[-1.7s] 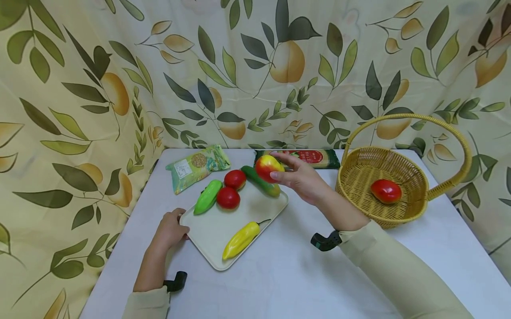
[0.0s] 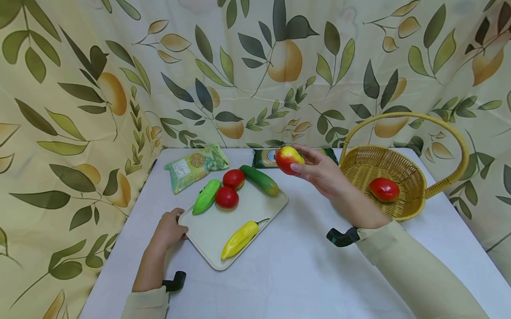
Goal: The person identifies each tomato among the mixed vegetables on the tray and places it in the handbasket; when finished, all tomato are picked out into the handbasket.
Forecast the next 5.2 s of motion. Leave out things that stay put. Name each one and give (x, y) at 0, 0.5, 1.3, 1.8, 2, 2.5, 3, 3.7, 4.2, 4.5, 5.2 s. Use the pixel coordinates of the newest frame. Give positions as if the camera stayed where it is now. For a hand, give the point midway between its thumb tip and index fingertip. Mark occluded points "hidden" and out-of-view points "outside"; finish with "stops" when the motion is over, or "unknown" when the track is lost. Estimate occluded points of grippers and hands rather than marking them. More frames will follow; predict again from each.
red and yellow tomato: (289, 160) (296, 160) (309, 157) (319, 156) (323, 156) (332, 157) (343, 157) (357, 155) (363, 155) stops
right hand: (299, 156) (307, 154) (319, 151) (329, 150) (333, 150) (342, 151) (352, 151) (367, 148) (371, 149) stops

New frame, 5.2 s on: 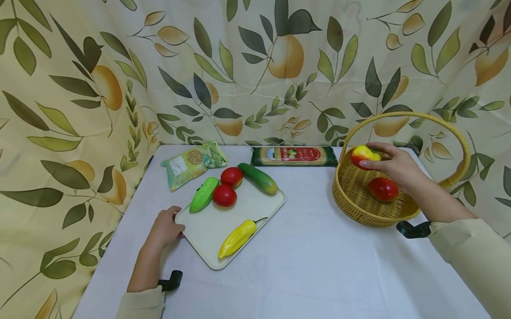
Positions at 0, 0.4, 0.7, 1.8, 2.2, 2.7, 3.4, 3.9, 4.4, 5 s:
red and yellow tomato: (364, 157) (363, 158) (361, 161) (357, 166) (356, 167) (355, 169) (359, 171) (365, 167) stops
right hand: (373, 152) (369, 155) (367, 157) (362, 165) (361, 167) (360, 170) (366, 164) (370, 155) (365, 152) (354, 152)

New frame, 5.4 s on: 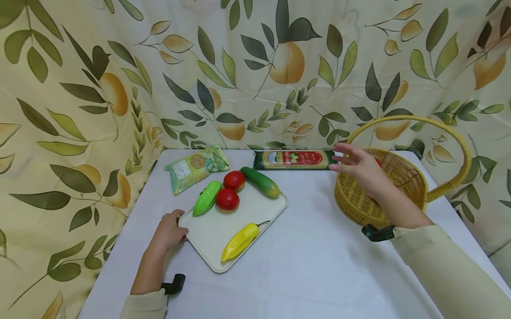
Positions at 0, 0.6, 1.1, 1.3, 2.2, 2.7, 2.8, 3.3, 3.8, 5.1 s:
right hand: (341, 155) (328, 155) (318, 156) (313, 157) (296, 161) (288, 164) (287, 164) (277, 167) (267, 174) (247, 191)

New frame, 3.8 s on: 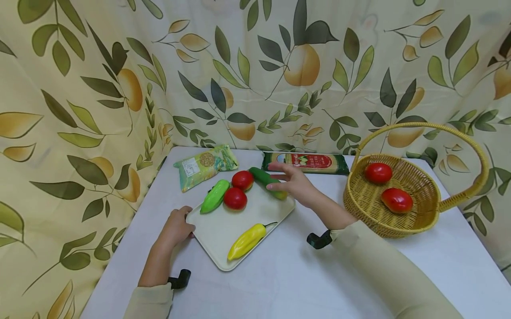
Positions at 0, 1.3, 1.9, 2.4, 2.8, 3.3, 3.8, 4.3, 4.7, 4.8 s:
red and yellow tomato: (235, 198) (235, 198) (235, 198) (234, 199) (233, 200) (232, 200) (233, 196) (233, 191) (236, 188) (237, 187)
right hand: (277, 175) (256, 191) (249, 196) (243, 198) (241, 199) (242, 198) (245, 193) (246, 188) (249, 186) (250, 184)

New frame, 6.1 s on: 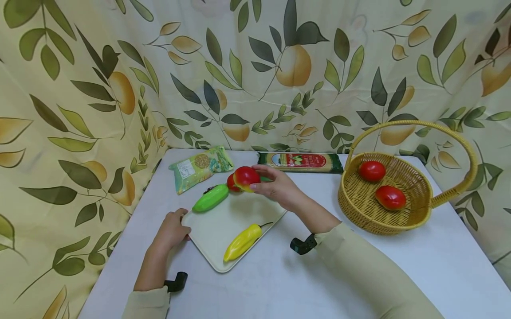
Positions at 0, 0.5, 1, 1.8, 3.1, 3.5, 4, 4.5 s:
red and yellow tomato: (246, 179) (254, 177) (260, 174) (270, 170) (286, 164) (290, 163) (295, 163) (302, 163)
right hand: (260, 176) (267, 175) (275, 172) (284, 167) (301, 161) (304, 160) (310, 160) (317, 159)

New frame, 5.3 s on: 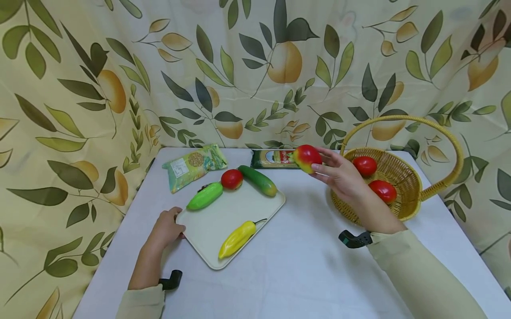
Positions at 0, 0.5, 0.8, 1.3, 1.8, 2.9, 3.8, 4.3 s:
red and yellow tomato: (307, 159) (313, 158) (317, 159) (325, 157) (331, 158) (353, 156) (366, 162) (371, 167)
right hand: (322, 155) (329, 155) (333, 155) (340, 155) (347, 155) (370, 154) (380, 158) (385, 164)

